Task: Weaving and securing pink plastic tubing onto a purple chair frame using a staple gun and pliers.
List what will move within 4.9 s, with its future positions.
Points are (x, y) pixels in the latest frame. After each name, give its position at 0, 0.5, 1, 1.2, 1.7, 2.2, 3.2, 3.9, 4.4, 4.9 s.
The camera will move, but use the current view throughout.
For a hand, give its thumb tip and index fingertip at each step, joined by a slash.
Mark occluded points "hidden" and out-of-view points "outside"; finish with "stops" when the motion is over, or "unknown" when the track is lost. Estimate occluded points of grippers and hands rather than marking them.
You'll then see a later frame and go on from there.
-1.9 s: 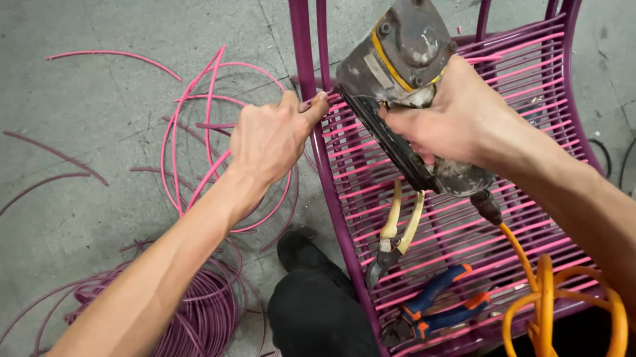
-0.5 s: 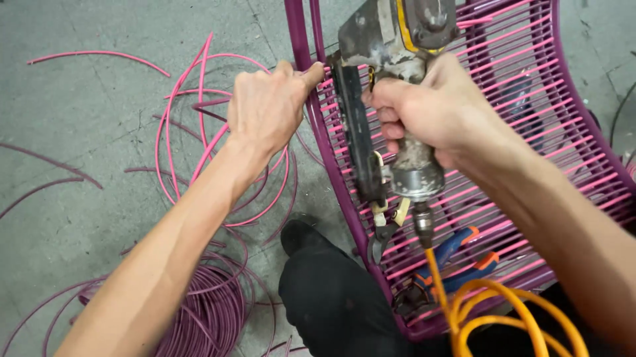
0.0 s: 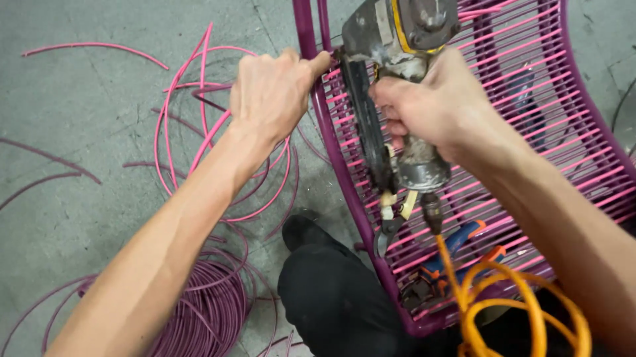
pneumatic staple gun with orange hose: (402, 69) (389, 81) (395, 76) (397, 75) (394, 73) (395, 75) (457, 174) stops
long pink plastic tubing: (211, 134) (209, 124) (210, 121) (210, 121) (214, 125) (218, 126) (210, 113) (228, 129) (233, 146) (236, 147)
left hand: (303, 73)/(324, 58) (305, 69)/(324, 59) (302, 68)/(322, 56) (299, 69)/(324, 53) (293, 72)/(321, 53) (295, 72)/(320, 56) (296, 98)/(326, 63) (313, 82)/(325, 70) (316, 104)/(332, 73) (319, 93)/(338, 72)
right hand: (372, 86)/(378, 103) (366, 85)/(374, 95) (369, 85)/(379, 94) (372, 81)/(381, 92) (367, 83)/(379, 97) (370, 86)/(372, 91) (414, 90)/(400, 64) (362, 75)/(346, 62) (361, 67)/(345, 58) (404, 85)/(407, 48)

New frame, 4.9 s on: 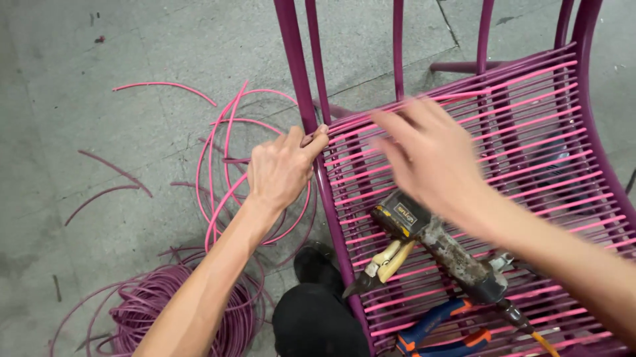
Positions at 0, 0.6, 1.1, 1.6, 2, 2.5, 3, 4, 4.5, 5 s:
pneumatic staple gun with orange hose: (442, 238) (442, 238) (442, 238) (443, 203) (389, 144) (368, 139) (369, 145) (455, 184) (482, 218) (509, 242)
cream-handled pruning shears: (381, 268) (432, 281) (609, 260) (562, 282) stops
blue and orange pliers: (437, 332) (437, 332) (437, 332) (437, 332) (437, 332) (437, 332) (437, 332) (437, 332) (437, 332) (406, 301)
long pink plastic tubing: (229, 193) (228, 198) (231, 193) (229, 190) (221, 184) (216, 183) (219, 183) (235, 187) (229, 206) (236, 203)
left hand: (308, 146)/(324, 129) (307, 147)/(319, 130) (309, 146)/(322, 126) (309, 144)/(324, 125) (306, 134)/(320, 120) (303, 133)/(318, 117) (306, 132)/(319, 118) (310, 136)/(319, 122) (321, 148)/(322, 124) (302, 146)/(312, 116)
right hand: (375, 147)/(375, 116) (405, 340)/(389, 316) (591, 254)/(597, 254) (453, 251)/(464, 179) (378, 176)/(387, 184) (364, 171)/(363, 173) (361, 177)/(370, 187) (450, 219)/(436, 170) (473, 260)/(475, 201) (417, 353)/(395, 310)

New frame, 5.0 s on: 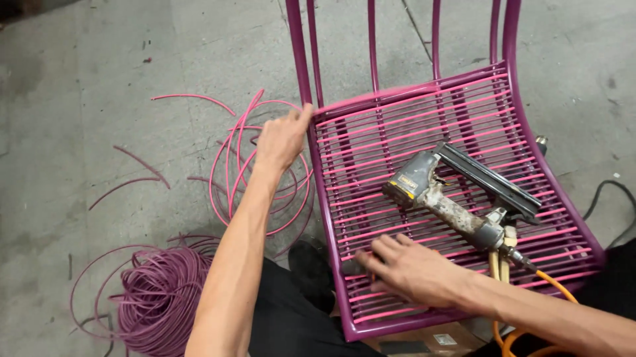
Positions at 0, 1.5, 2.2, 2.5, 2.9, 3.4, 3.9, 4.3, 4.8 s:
pneumatic staple gun with orange hose: (447, 196) (445, 191) (411, 229) stops
cream-handled pruning shears: (504, 253) (504, 253) (504, 253) (517, 241) (519, 235) (422, 161) (343, 156) (332, 157) (328, 154)
blue and orange pliers: (378, 270) (425, 229) stops
long pink plastic tubing: (243, 169) (258, 168) (256, 170) (246, 173) (247, 168) (246, 157) (245, 156) (244, 152) (241, 152)
left hand: (298, 130)/(307, 106) (315, 113)/(301, 111) (314, 106)/(304, 108) (310, 114)/(297, 121) (314, 117)/(304, 121) (314, 117)/(303, 119) (312, 116)/(302, 116) (314, 115)/(302, 114) (309, 115)/(306, 110)
right hand: (375, 291)/(358, 254) (470, 244)/(474, 193) (486, 227)/(483, 219) (516, 239)/(542, 229) (523, 234)/(534, 215) (403, 138)/(379, 147) (328, 132)/(328, 153) (313, 134)/(316, 150) (312, 127)/(314, 137)

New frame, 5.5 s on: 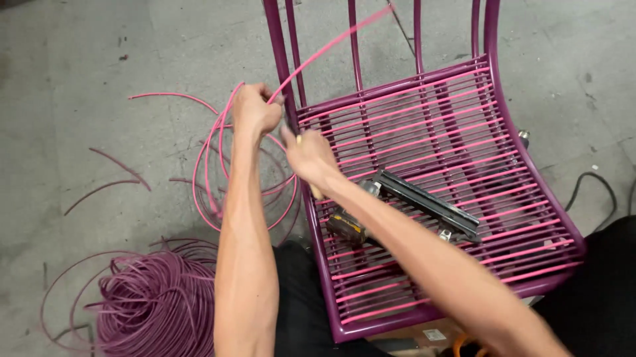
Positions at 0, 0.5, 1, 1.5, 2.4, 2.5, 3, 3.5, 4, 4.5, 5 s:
cream-handled pruning shears: (303, 154) (436, 152) (434, 169) stops
long pink plastic tubing: (219, 149) (223, 135) (255, 113) (244, 126) (255, 102) (241, 135) (273, 192) (282, 169) (378, 193) (326, 193) (297, 156)
long purple plastic tubing: (156, 302) (156, 302) (156, 302) (156, 302) (156, 302) (156, 302) (156, 302) (156, 302) (168, 304) (298, 131) (365, 92)
purple woven chair: (417, 178) (396, 184) (406, 183) (407, 180) (403, 179) (411, 180) stops
left hand: (284, 98)/(272, 102) (292, 106)/(275, 113) (283, 95)/(271, 106) (292, 109)/(275, 121) (280, 96)/(262, 103) (285, 77)/(270, 89) (411, 126)/(395, 121) (412, 109)/(386, 107) (435, 35)/(444, 60) (420, 130)/(430, 95) (421, 81)/(411, 93)
right hand: (289, 125)/(299, 154) (419, 157)/(439, 142) (421, 164)/(423, 152) (510, 60)/(500, 48) (494, 73)/(480, 70) (497, 58)/(488, 57) (449, 68)/(449, 18) (449, 67)/(454, 64) (414, 130)/(405, 85) (442, 56)/(443, 83) (439, 113)/(447, 75)

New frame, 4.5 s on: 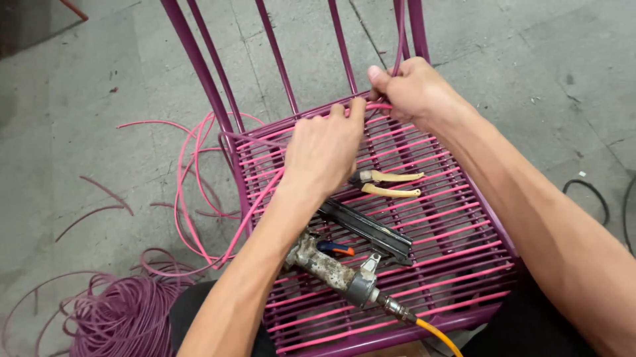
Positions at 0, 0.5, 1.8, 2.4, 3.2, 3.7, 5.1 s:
long pink plastic tubing: (253, 208) (197, 176) (226, 90) (177, 83) (332, 134) (190, 89) (258, 109)
long purple plastic tubing: (268, 144) (333, 102) (379, 122) (262, 71) (405, 49) (259, 91) (376, 24)
left hand: (345, 143)/(351, 107) (332, 95)/(328, 107) (237, 77)/(238, 79) (182, 65)/(198, 87) (356, 130)/(360, 143) (200, 55)/(212, 75) (274, 96)/(282, 120)
right hand: (370, 67)/(375, 94) (345, 127)/(340, 90) outside/(469, 2) (436, 138)/(426, 142) (473, 31)/(459, 31) (396, 143)/(398, 155) outside/(510, 19)

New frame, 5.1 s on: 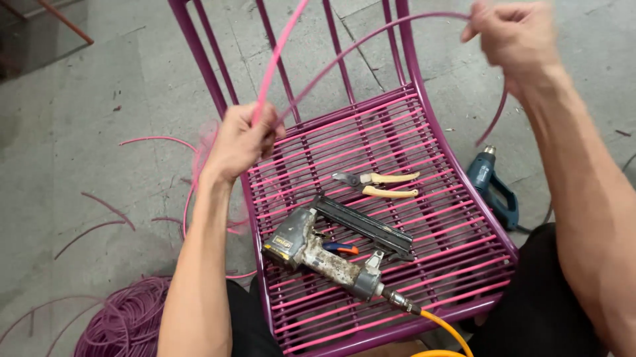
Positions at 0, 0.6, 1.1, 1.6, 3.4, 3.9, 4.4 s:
pneumatic staple gun with orange hose: (330, 252) (330, 252) (330, 252) (330, 252) (491, 255) hidden hidden
long pink plastic tubing: (255, 121) (263, 112) (255, 116) (198, 114) (240, 119) (241, 121) (245, 121)
long purple plastic tubing: (363, 42) (327, 83) (308, 114) (310, 99) (323, 81) (328, 86) (334, 87)
left hand: (270, 109)/(279, 131) (272, 112)/(276, 113) (261, 112)/(263, 114) (198, 110)/(209, 104) (251, 108)/(254, 110) (253, 112)/(254, 115) (258, 114)/(259, 118)
right hand: (474, 5)/(481, 35) (387, 72)/(391, 60) (350, 115)/(351, 124) (430, 87)/(418, 87) (487, 329)/(494, 282) unknown

